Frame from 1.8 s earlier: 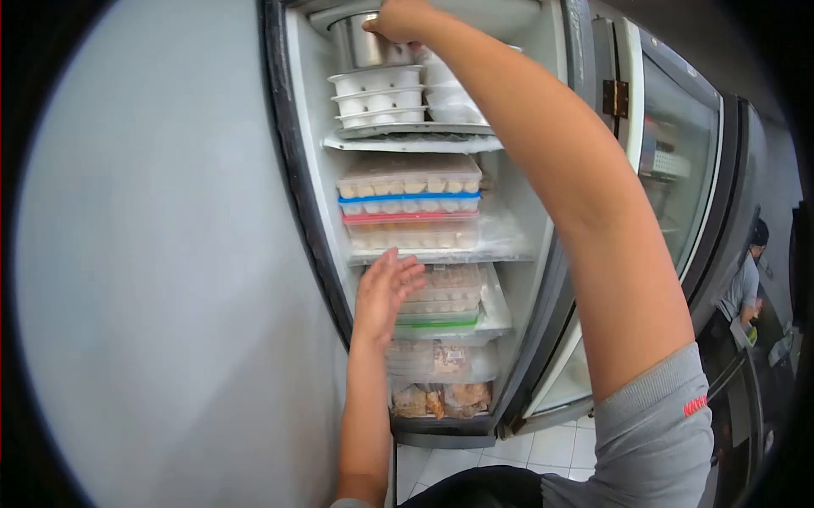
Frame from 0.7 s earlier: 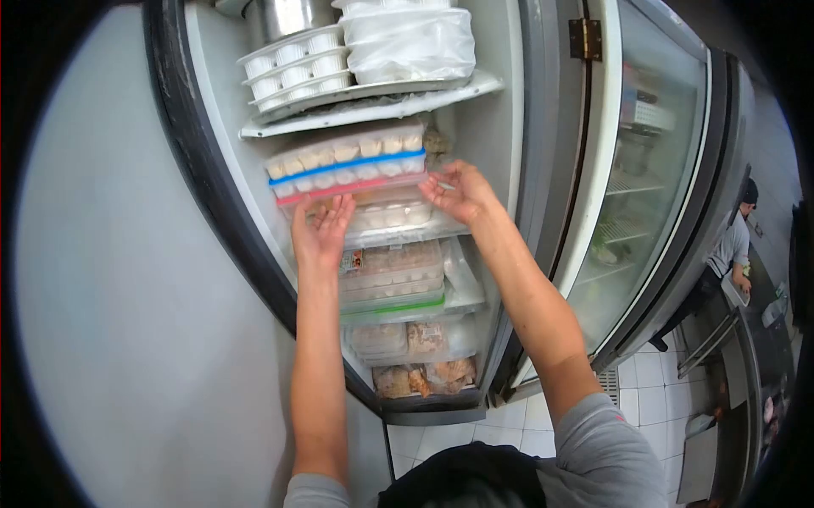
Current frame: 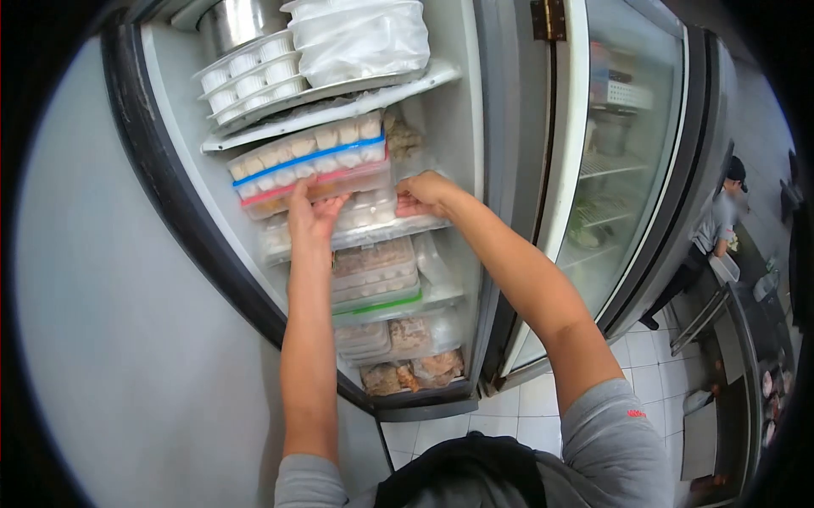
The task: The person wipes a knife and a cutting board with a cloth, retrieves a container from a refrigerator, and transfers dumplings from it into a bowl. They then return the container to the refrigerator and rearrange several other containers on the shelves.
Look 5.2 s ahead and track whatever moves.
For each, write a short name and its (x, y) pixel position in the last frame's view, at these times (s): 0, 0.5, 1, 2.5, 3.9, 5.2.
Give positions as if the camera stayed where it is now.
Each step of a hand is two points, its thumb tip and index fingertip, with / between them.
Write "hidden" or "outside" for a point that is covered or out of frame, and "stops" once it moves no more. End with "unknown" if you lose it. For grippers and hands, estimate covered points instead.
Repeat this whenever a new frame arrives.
clear container of white dumplings: (338, 220) (337, 213) (322, 219) (431, 334) (501, 413) (560, 411)
clear plastic lid with labels: (350, 203) (349, 198) (309, 212) (464, 331) (508, 407) (561, 406)
stack of containers with blue and pink rims: (310, 165) (310, 163) (323, 161) (353, 165) (340, 170) (318, 186)
left hand: (312, 170)/(315, 169) (294, 155)/(314, 161) (323, 151)/(336, 153) (316, 160)/(347, 173) (350, 174)/(318, 148) (206, 199)/(193, 189)
right hand: (394, 184)/(395, 189) (377, 179)/(387, 194) (373, 190)/(377, 202) (533, 373)/(501, 348) (583, 443)/(560, 417) (600, 432)/(590, 415)

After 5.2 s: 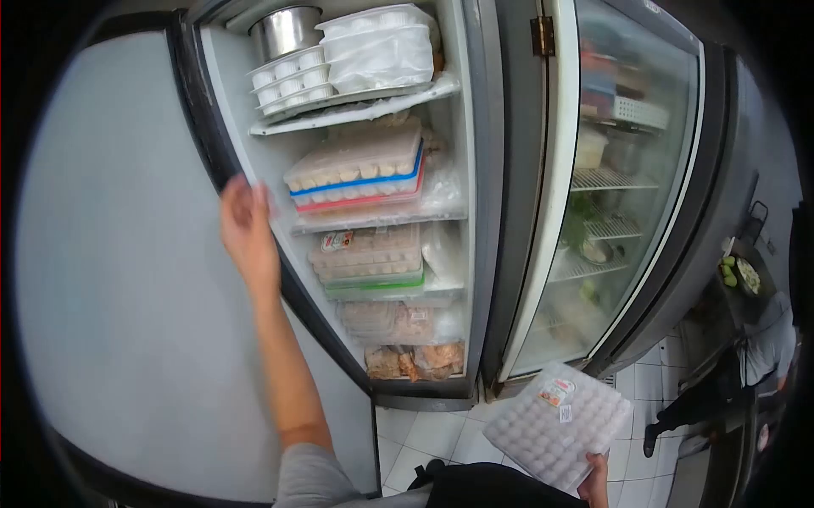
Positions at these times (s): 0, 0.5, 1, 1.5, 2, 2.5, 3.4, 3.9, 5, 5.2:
small steel bowl: (286, 34) (314, 194) (381, 392) (427, 484) hidden hidden (642, 366) (727, 300) (756, 325) (755, 327)
clear container of white dumplings: (557, 429) (538, 468) (585, 472) (592, 456) (577, 456) (622, 444) (708, 388) (730, 346) (735, 322) (735, 323)
clear plastic lid with labels: (558, 424) (541, 466) (588, 470) (591, 453) (578, 453) (624, 442) (708, 387) (731, 345) (735, 322) (735, 323)
left hand: (257, 188)/(245, 177) (283, 10)/outside (152, 98)/(144, 94) (427, 500)/(414, 499) outside (479, 451)/(470, 448) (639, 370)/(636, 365) (723, 309)/(723, 302) (753, 325)/(752, 322) (750, 323)/(754, 316)
right hand: (590, 455)/(585, 438) (549, 490)/(555, 483) (599, 494)/(605, 485) (613, 464)/(611, 450) (608, 463)/(602, 456) (641, 454)/(641, 446) (717, 398)/(716, 400) (740, 352)/(739, 354) (744, 333)/(744, 337) (747, 335)/(749, 340)

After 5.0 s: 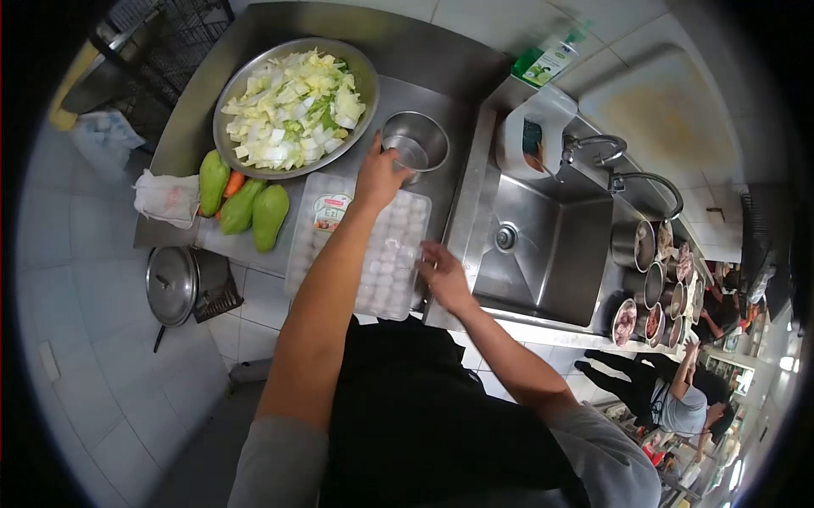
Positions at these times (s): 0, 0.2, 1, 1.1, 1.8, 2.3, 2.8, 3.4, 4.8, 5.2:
clear container of white dumplings: (360, 248) (362, 249) (358, 256) (358, 256) (343, 230) (343, 230) (358, 252) (350, 254) (359, 261) (358, 264)
clear plastic lid with labels: (360, 245) (362, 246) (359, 252) (359, 252) (346, 254) (323, 179) (286, 115) stops
left hand: (409, 166)/(395, 158) (394, 180)/(384, 139) (350, 214)/(335, 177) (351, 215)/(335, 178) (306, 221)/(282, 172) (240, 226)/(252, 218) (298, 287)/(293, 272) (280, 279)/(280, 275) (327, 194)/(325, 198) (328, 188)/(324, 192)
right hand: (419, 261)/(425, 245) (422, 210)/(433, 194) (401, 218)/(428, 203) (400, 217)/(427, 203) (421, 251)/(434, 239) (416, 109)/(412, 111) (361, 100)/(355, 103) (405, 208)/(411, 203) (348, 227)/(343, 199) (339, 230)/(344, 201)

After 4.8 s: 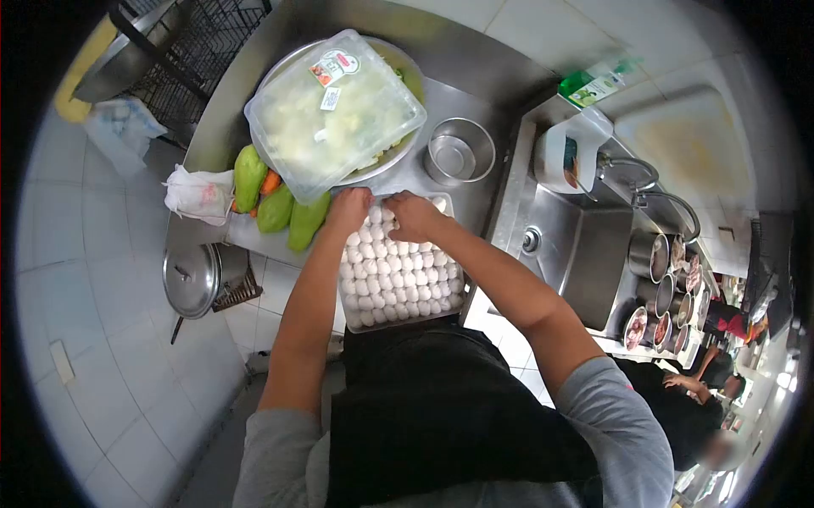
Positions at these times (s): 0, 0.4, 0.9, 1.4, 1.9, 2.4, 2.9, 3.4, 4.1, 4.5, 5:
clump of white dumplings: hidden hidden hidden hidden hidden hidden hidden (391, 220) (399, 210) (407, 214) (414, 220)
left hand: (370, 196)/(367, 199) (371, 189)/(366, 193) (369, 193)/(366, 196) (367, 191)/(364, 196) (369, 195)/(363, 197) (368, 189)/(365, 195) (371, 195)/(363, 192) (379, 243)/(378, 202) (381, 242)/(383, 194) (407, 232)/(404, 188) (406, 239)/(404, 198)
right hand: (393, 230)/(388, 202) (383, 233)/(387, 204) (370, 232)/(385, 202) (363, 232)/(377, 200) (386, 220)/(381, 203) (382, 220)/(377, 203) (387, 243)/(374, 208) (413, 241)/(384, 201) (421, 226)/(404, 194) (427, 233)/(402, 197) (431, 237)/(417, 199)

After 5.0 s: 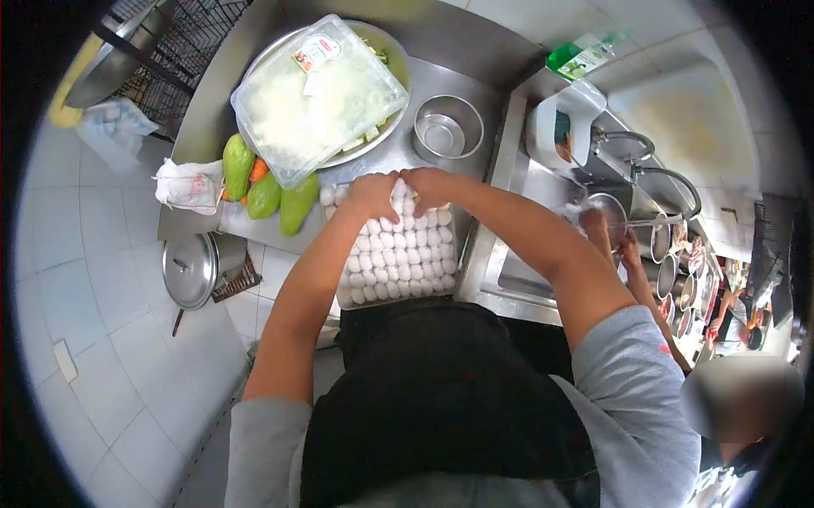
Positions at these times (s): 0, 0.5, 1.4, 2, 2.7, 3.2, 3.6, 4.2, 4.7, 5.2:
clump of white dumplings: (402, 198) (399, 195) (426, 170) (462, 144) (468, 116) (459, 112) (460, 105) (448, 123) stops
small clump of white dumplings: hidden hidden hidden hidden hidden hidden hidden (391, 193) (389, 195) (405, 170)
left hand: (394, 218)/(391, 177) (395, 218)/(391, 177) (400, 187)/(392, 187) (475, 121)/(465, 130) (484, 93)/(469, 100) (457, 79)/(445, 93) (464, 83)/(453, 93) (373, 193)/(377, 180) (376, 198)/(385, 181) (412, 164)/(406, 158)
right hand: (421, 215)/(405, 177) (416, 214)/(401, 175) (423, 189)/(423, 164) (461, 153)/(472, 137) (467, 124)/(476, 106) (458, 121)/(464, 87) (451, 121)/(451, 110) (431, 161)/(429, 144) (404, 202)/(395, 180) (406, 186)/(406, 153)

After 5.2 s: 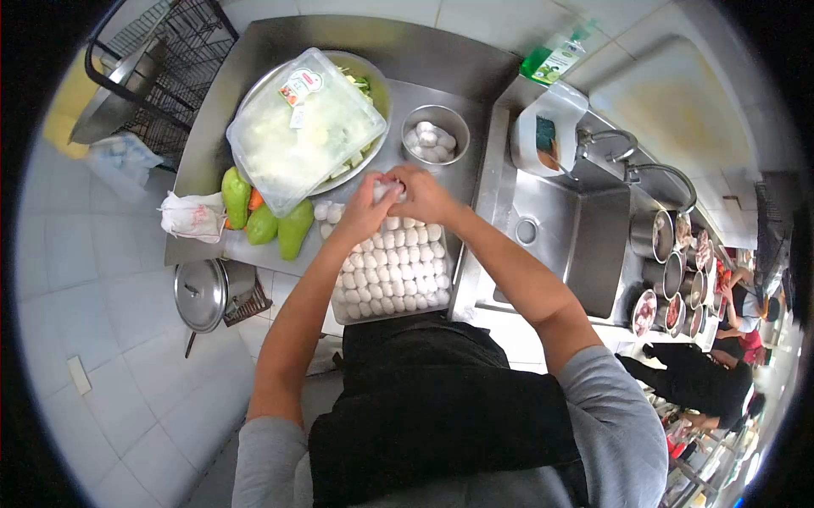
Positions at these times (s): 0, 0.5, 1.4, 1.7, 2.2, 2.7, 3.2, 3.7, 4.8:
small clump of white dumplings: (387, 193) (444, 107) hidden hidden hidden hidden hidden hidden hidden
clump of white dumplings: hidden hidden (420, 223) (420, 224) (421, 224) (422, 224) (428, 229) (401, 211) (393, 233)
left hand: (393, 187)/(388, 181) (450, 92)/(438, 91) (422, 229)/(417, 211) (421, 230)/(416, 213) (422, 226)/(417, 206) (415, 243)/(410, 207) (404, 246)/(403, 224) (350, 228)/(355, 208) (392, 233)/(385, 216)
right hand: (388, 209)/(387, 176) (438, 119)/(435, 122) (431, 233)/(423, 217) (428, 232)/(423, 219) (425, 229)/(425, 216) (432, 234)/(425, 209) (423, 219)/(424, 200) (412, 209)/(414, 178) (401, 245)/(399, 213)

